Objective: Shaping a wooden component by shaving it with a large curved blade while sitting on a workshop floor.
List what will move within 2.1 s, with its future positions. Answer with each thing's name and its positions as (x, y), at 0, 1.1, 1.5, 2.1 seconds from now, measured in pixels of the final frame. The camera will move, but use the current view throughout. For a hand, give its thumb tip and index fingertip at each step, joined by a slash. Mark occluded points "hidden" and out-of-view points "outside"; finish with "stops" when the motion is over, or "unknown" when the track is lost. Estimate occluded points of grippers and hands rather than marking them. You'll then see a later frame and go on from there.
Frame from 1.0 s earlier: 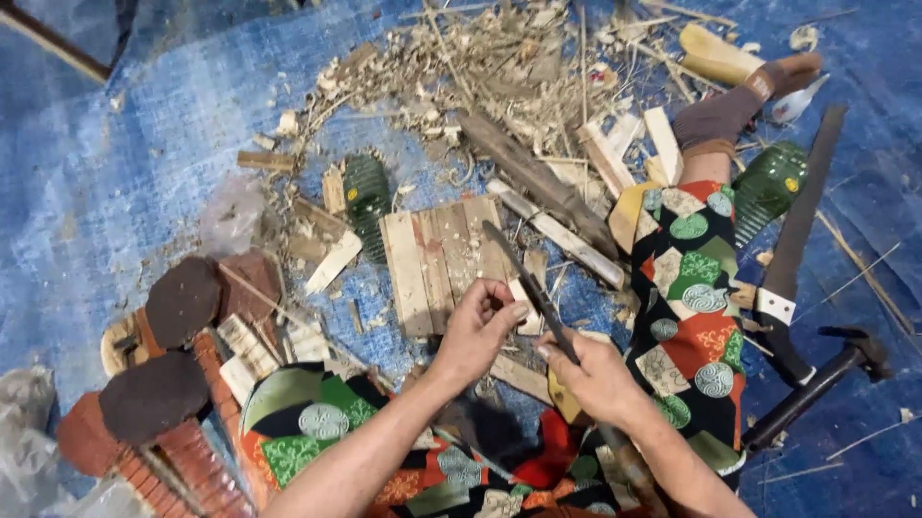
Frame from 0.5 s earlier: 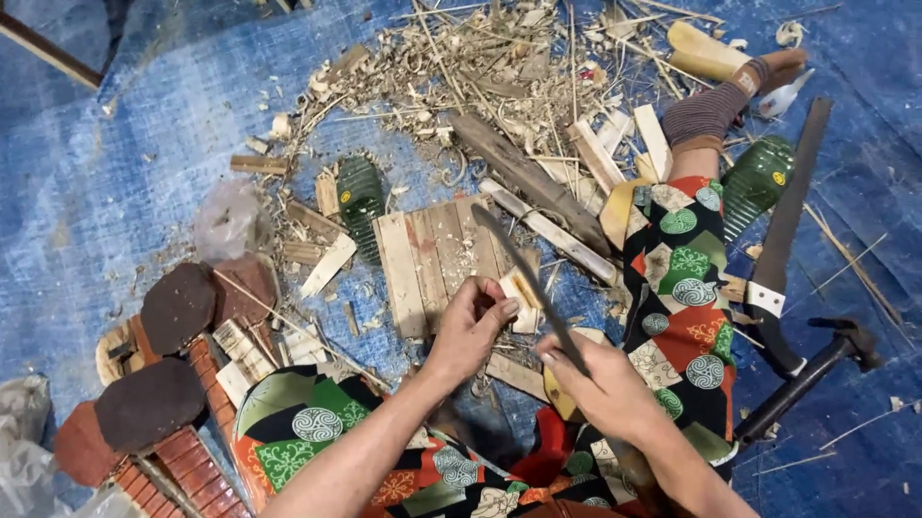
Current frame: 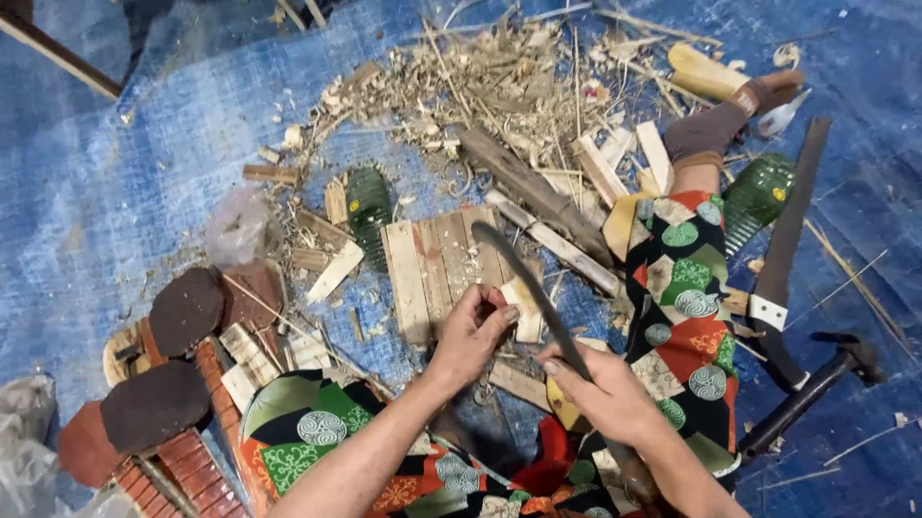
left hand: (515, 310)/(505, 307) (504, 305)/(489, 282) (501, 313)/(490, 295) (502, 315)/(490, 292)
right hand: (553, 367)/(541, 367) (552, 350)/(545, 350) (541, 348)/(539, 353) (531, 360)/(526, 363)

